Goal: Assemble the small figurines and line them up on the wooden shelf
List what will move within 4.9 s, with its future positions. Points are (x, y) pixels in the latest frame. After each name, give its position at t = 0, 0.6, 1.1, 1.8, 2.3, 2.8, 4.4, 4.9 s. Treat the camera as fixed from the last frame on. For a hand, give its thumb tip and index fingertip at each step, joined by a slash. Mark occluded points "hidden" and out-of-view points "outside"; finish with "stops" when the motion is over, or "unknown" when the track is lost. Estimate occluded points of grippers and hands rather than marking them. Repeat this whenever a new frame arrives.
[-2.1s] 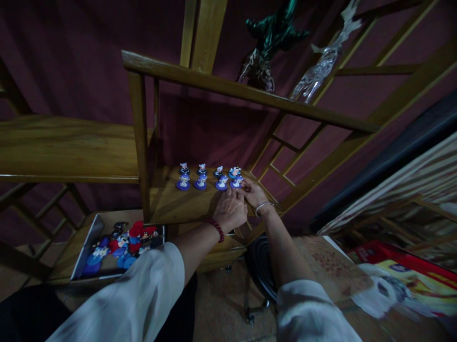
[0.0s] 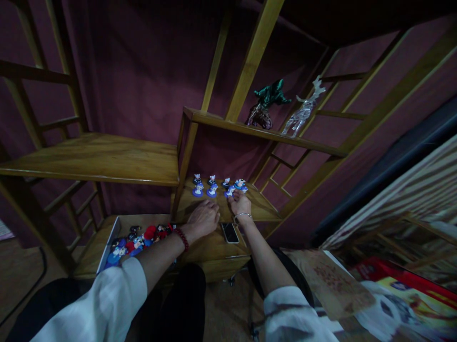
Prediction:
right hand: (229, 196)/(232, 191) (228, 194)/(230, 189) (224, 192)/(227, 188) (224, 193)/(226, 190) (232, 194)/(236, 190) (239, 194)/(247, 189) (240, 193)/(244, 188) (225, 195)/(230, 189)

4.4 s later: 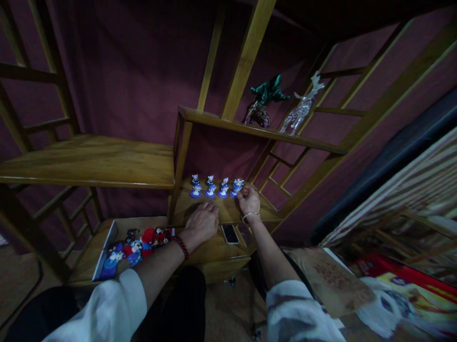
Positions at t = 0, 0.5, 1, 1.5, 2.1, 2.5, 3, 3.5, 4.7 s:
left hand: (217, 216)/(219, 213) (217, 216)/(219, 214) (218, 215)/(218, 215) (217, 215)/(218, 214) (217, 216)/(218, 216) (210, 214)/(214, 215) (206, 218)/(210, 217) (204, 217)/(210, 216) (198, 208)/(202, 207)
right hand: (239, 193)/(243, 188) (224, 196)/(228, 190) (221, 196)/(226, 186) (221, 196)/(227, 186) (223, 196)/(226, 192) (214, 198)/(212, 197) (213, 198)/(211, 198) (214, 198)/(212, 198) (236, 176)/(233, 172)

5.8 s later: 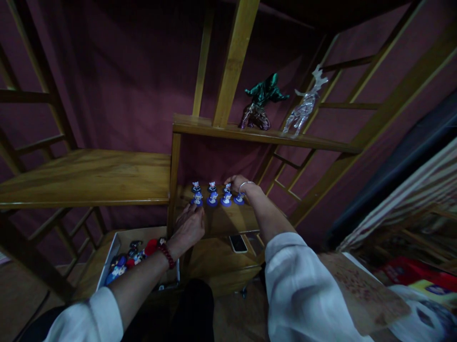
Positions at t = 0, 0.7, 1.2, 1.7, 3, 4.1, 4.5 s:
right hand: (230, 190)/(225, 185) (230, 190)/(225, 187) (230, 191)/(225, 187) (217, 188)/(211, 180) (217, 189)/(213, 186) (197, 188)/(193, 184) (198, 188)/(195, 186)

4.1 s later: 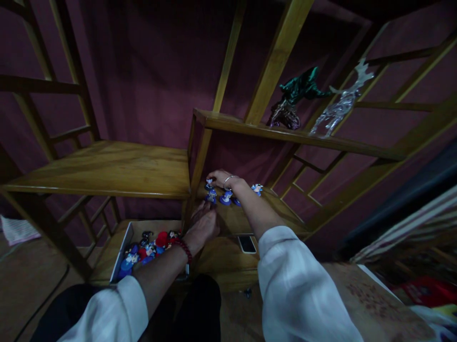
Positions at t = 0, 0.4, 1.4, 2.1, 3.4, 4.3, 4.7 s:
left hand: (215, 219)/(219, 214) (215, 220)/(220, 214) (216, 223)/(219, 214) (215, 220)/(219, 212) (214, 220)/(217, 219) (202, 252)/(214, 245) (186, 268)/(198, 251)
right hand: (211, 186)/(206, 181) (213, 186)/(209, 183) (216, 185)/(212, 183) (216, 184)/(210, 180) (236, 197)/(230, 193) (212, 257)/(204, 243) (191, 272)/(186, 259)

